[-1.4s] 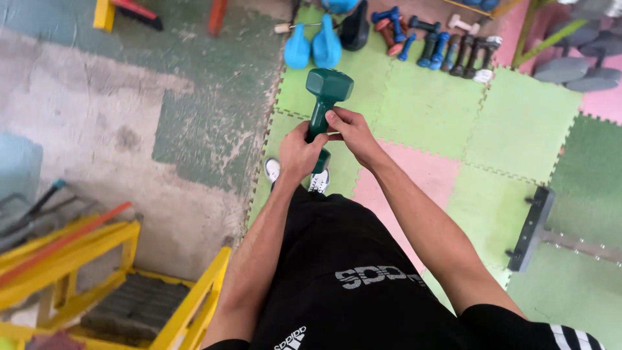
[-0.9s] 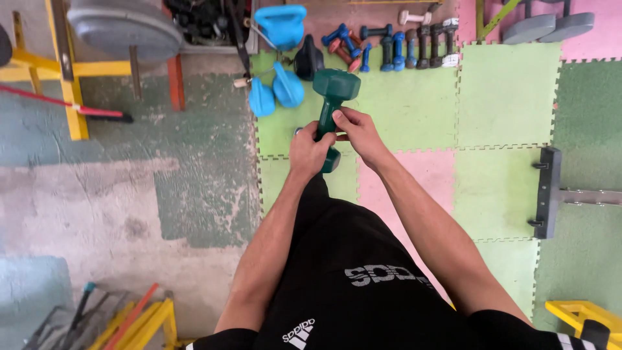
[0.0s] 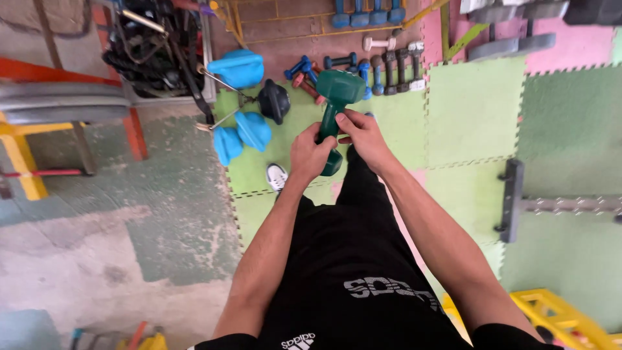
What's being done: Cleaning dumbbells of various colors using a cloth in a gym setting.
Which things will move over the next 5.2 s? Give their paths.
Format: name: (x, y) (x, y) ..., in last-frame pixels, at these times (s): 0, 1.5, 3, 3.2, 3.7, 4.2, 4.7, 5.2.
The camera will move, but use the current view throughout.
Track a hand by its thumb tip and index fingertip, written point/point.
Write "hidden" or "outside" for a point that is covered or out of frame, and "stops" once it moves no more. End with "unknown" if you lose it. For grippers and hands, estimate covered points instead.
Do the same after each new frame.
green dumbbell: (332, 119) (322, 21) (319, 12) stops
left hand: (334, 140)/(329, 134) (326, 46)/(334, 50) (328, 31)/(323, 33) (326, 28)/(329, 36) (326, 28)/(324, 32) (323, 26)/(317, 25) (302, 40)/(299, 37) outside
right hand: (340, 115)/(332, 119) (329, 26)/(330, 25) (321, 10)/(323, 12) (324, 10)/(325, 12) (325, 8)/(326, 7) (326, 2)/outside (312, 11)/(310, 9) outside

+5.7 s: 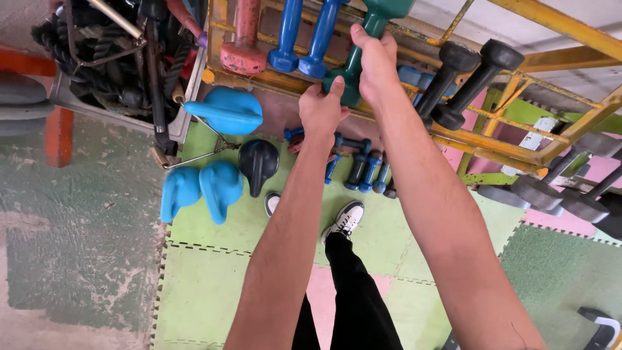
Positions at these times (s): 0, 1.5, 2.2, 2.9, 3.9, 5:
green dumbbell: (362, 49) (280, 238) outside outside outside outside
left hand: (341, 79)/(339, 86) outside outside outside outside outside
right hand: (356, 28)/(360, 26) outside outside outside outside outside

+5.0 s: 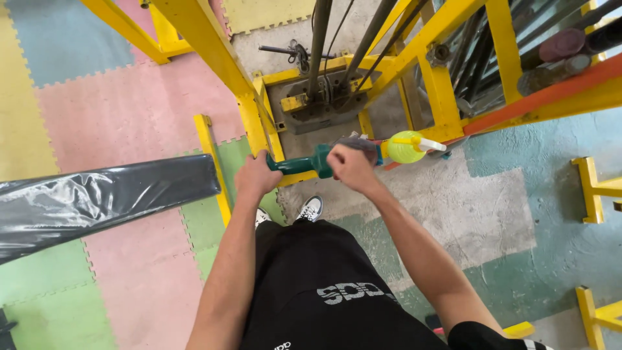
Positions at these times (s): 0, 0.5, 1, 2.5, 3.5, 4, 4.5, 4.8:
dark red cloth: (362, 150) (358, 150) (345, 173) (321, 157) (326, 171) (335, 189) (358, 168) (330, 166)
left hand: (275, 174)/(266, 152) (280, 171)/(268, 151) (284, 175)/(278, 165) (296, 175)/(282, 164) (300, 175)/(283, 164) (310, 180)/(309, 160) (297, 141)/(289, 145) (277, 145)/(278, 152)
right hand: (325, 159)/(328, 162) (351, 169)/(336, 151) (337, 171)/(339, 172) (313, 146)/(320, 150) (321, 173)/(337, 161) (339, 180)/(333, 174) (357, 162)/(362, 147) (325, 166)/(335, 143)

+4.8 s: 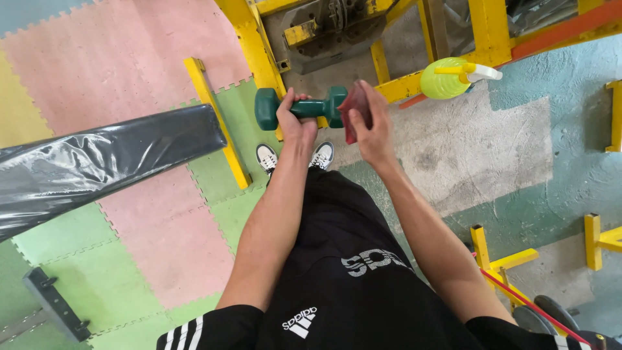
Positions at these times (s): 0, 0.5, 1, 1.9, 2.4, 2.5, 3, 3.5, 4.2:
green dumbbell: (305, 108) (298, 114) (303, 112) (308, 114) (310, 113) (311, 113) (311, 116) (313, 114) (334, 190)
dark red cloth: (354, 111) (332, 110) (323, 97) (343, 110) (349, 135) (367, 136) (381, 96) (376, 104) (376, 104)
left hand: (289, 89)/(291, 98) (316, 120)/(318, 120) (308, 122)/(298, 107) (308, 120)/(296, 108) (310, 121)/(297, 106) (310, 120)/(297, 107) (306, 128)/(298, 108) (291, 121)/(296, 112) (316, 205)/(321, 187)
right hand: (352, 111)/(364, 82) (325, 119)/(333, 94) (316, 102)/(329, 95) (338, 84)/(340, 87) (353, 124)/(360, 114) (362, 122)/(362, 116) (353, 124)/(358, 86) (348, 147)/(376, 127) (326, 197)/(332, 188)

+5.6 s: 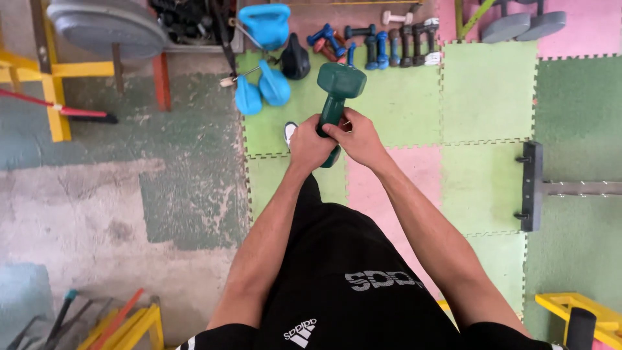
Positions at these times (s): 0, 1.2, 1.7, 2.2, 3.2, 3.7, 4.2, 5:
green dumbbell: (332, 112) outside outside outside outside outside outside outside
left hand: (336, 134)/(330, 124) outside outside outside/(344, 9) (327, 6)/(330, 6) (329, 5)/(332, 9) (331, 6)/(336, 12) outside
right hand: (326, 128)/(333, 122) outside outside outside outside outside outside outside

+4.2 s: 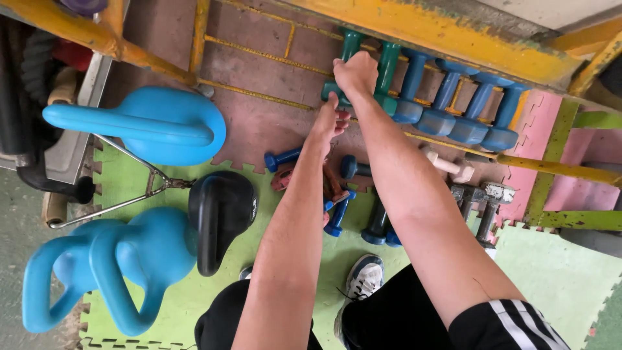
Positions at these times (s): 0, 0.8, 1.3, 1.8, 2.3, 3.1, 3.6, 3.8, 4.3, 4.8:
green dumbbell: (348, 56) (314, 25) (314, 25) (314, 25) (314, 25) (314, 25) hidden hidden hidden hidden
left hand: (335, 94)/(345, 104) (205, 116)/(200, 90) unknown
right hand: (337, 59)/(350, 66) (284, 71)/(286, 50) unknown

